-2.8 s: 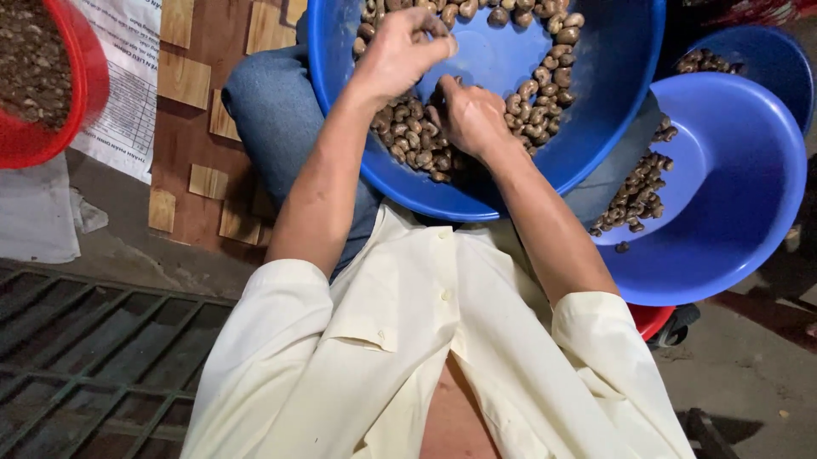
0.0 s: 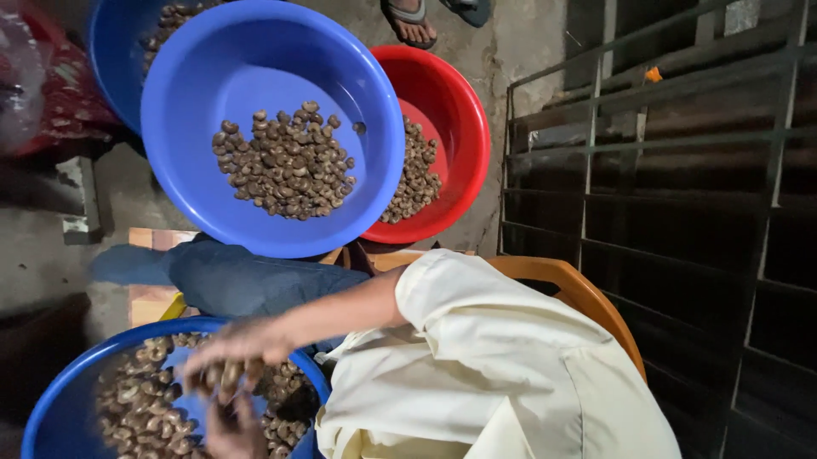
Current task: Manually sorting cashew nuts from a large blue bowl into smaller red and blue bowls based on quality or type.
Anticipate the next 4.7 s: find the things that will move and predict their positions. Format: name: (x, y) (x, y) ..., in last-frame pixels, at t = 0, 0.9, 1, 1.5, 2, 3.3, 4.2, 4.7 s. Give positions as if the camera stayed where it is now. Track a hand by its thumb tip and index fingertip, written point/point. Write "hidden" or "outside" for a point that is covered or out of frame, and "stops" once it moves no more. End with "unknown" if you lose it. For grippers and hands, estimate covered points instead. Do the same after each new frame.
left hand: (258, 382)/(245, 378) (269, 368)/(260, 371) (259, 374)/(254, 370) (191, 412)/(195, 402) (200, 418)/(198, 398) (133, 412)/(155, 403) (185, 352)/(179, 361) (133, 408)/(145, 391)
right hand: (186, 346)/(189, 343) (239, 214)/(238, 191) (210, 255)/(195, 240) (222, 341)/(185, 335) (176, 323)/(113, 309) (208, 346)/(194, 345) (191, 327)/(191, 314) (194, 343)/(196, 329)

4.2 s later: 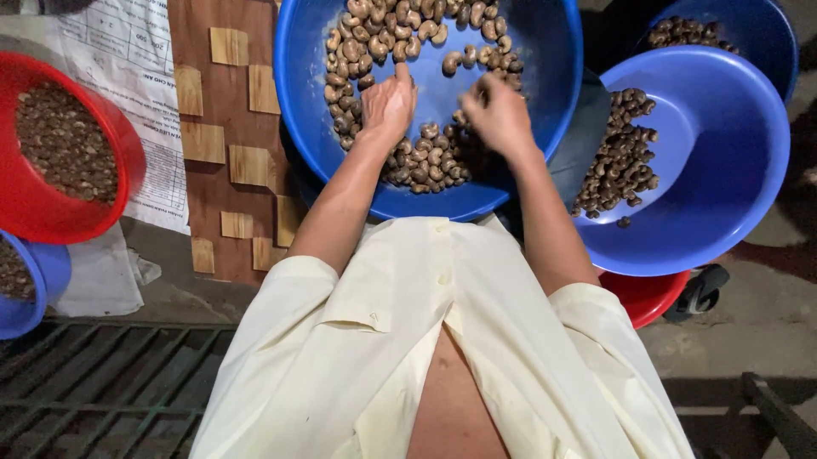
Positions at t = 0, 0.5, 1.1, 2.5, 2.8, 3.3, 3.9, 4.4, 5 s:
second handful of brown cashew nuts: (408, 93) (413, 96) (413, 96) (399, 91) (437, 105) (454, 110) (635, 154) hidden hidden
left hand: (409, 88)/(400, 84) (418, 71)/(424, 75) (420, 73)/(421, 76) (398, 87)/(404, 79) (397, 81)/(407, 65) (426, 111)/(442, 82) (376, 120)/(380, 108) (392, 98)/(389, 91) (387, 76)/(395, 64)
right hand: (466, 100)/(477, 97) (454, 107)/(466, 105) (458, 55)/(470, 50) (465, 72)/(481, 60) (447, 83)/(424, 85) (475, 72)/(449, 87) (666, 147)/(652, 139) (664, 133)/(690, 123) (460, 118)/(456, 104)

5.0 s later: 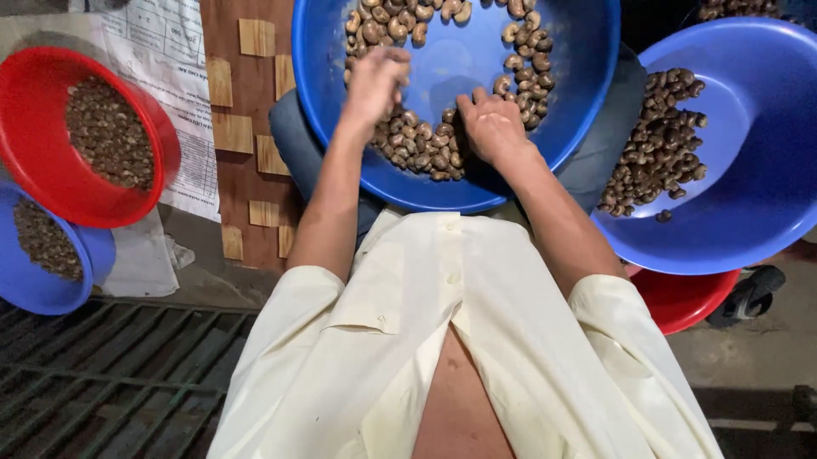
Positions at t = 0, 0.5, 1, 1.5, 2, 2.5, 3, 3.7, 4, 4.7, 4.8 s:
third handful of brown cashew nuts: hidden hidden hidden hidden hidden (452, 92) (447, 80) (441, 65) (439, 59) (681, 109) (704, 143)
left hand: (398, 72)/(407, 59) (390, 95)/(382, 83) (407, 93)/(399, 88) (392, 54)/(386, 44) (389, 87)/(390, 75) (410, 77)/(404, 71) (398, 53)/(394, 42) (406, 66)/(393, 51) (453, 26)/(443, 11) (387, 58)/(378, 32) (384, 56)/(373, 19)
right hand: (475, 115)/(470, 101) (470, 67)/(463, 71) (450, 113)/(463, 96) (440, 86)/(444, 93) (428, 118)/(428, 109) (449, 62)/(433, 68) (426, 48)/(435, 30) (433, 69)/(437, 73) (477, 5)/(424, 43) (721, 93)/(691, 78) (742, 129)/(717, 112)

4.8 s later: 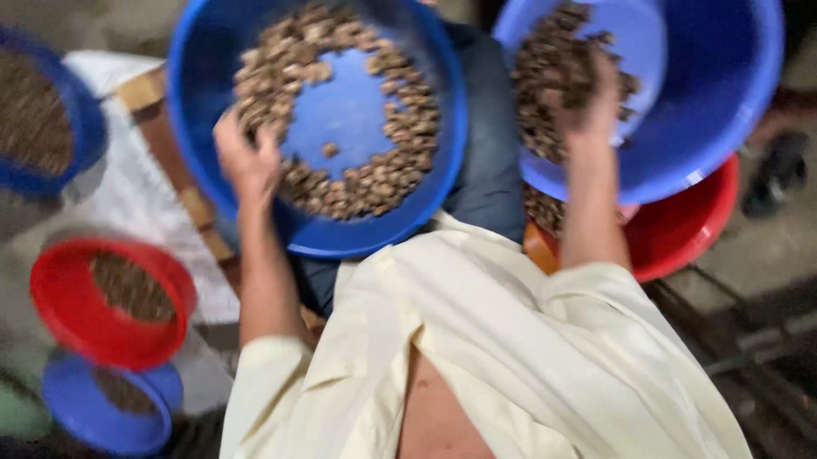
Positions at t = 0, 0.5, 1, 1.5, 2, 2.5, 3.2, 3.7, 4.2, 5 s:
fourth handful of brown cashew nuts: hidden hidden hidden hidden hidden hidden (356, 124) (352, 119) (348, 115) (332, 92)
left hand: (265, 133)/(240, 109) (284, 125)/(273, 105) (338, 120)/(326, 86) (288, 143)/(291, 145) (303, 152)/(310, 136) (321, 165)/(325, 153) (305, 146)/(295, 127) (315, 124)/(312, 115) (327, 122)/(328, 129) (305, 120)/(314, 124)
right hand: (594, 54)/(572, 47) (596, 77)/(617, 54) (366, 163)/(359, 151) (353, 148)/(343, 131) (329, 115)/(324, 97) (339, 122)/(342, 106) (321, 90)/(325, 90) (337, 127)/(347, 104) (318, 71)/(331, 83) (317, 52)/(321, 69)

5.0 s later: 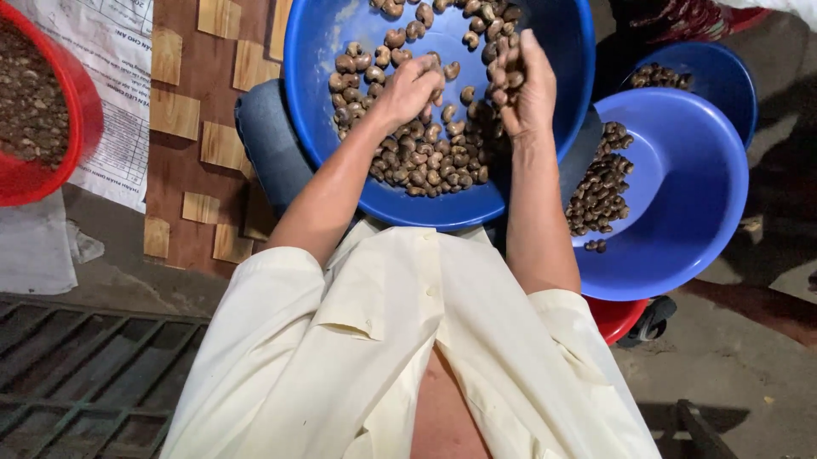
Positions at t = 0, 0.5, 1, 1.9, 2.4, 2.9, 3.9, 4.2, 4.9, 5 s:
fourth handful of brown cashew nuts: (507, 77) (502, 91) (496, 105) (565, 111) (619, 198) hidden hidden hidden hidden hidden
left hand: (437, 78)/(442, 87) (450, 79)/(448, 63) (444, 73)/(438, 66) (445, 100)/(453, 84) (438, 121)/(439, 110) (443, 121)/(452, 124) (437, 100)/(433, 91) (429, 115)/(429, 110) (404, 39)/(403, 52) (415, 52)/(413, 54)
right hand: (529, 38)/(511, 52) (474, 96)/(486, 92) (510, 75)/(488, 83) (595, 79)/(556, 89) (646, 198)/(637, 193) (613, 136)/(639, 118) (497, 79)/(496, 75) (462, 123)/(471, 122) (392, 108)/(387, 113) (391, 105)/(386, 110)

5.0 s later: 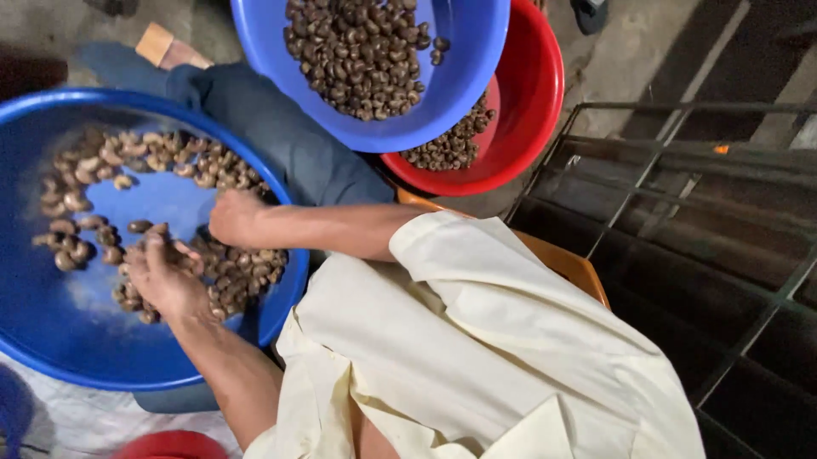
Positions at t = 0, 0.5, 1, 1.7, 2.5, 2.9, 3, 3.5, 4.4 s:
fifth handful of brown cashew nuts: hidden hidden hidden hidden (184, 170) (182, 172) (181, 173) (178, 176) (211, 197)
left hand: (148, 235)/(155, 230) (210, 201)/(204, 191) (226, 210)/(229, 215) (170, 251)/(184, 241) (240, 196)/(233, 184) (242, 191)/(235, 191) (239, 192)/(230, 192) (242, 188)/(239, 187) (155, 225)/(137, 217)
right hand: (227, 223)/(232, 226) (240, 243)/(217, 221) (182, 216)/(193, 213) (277, 177)/(264, 170) (158, 164)/(147, 162) (209, 132)/(185, 106) (223, 123)/(206, 107) (143, 150)/(139, 166) (173, 158)/(177, 183)

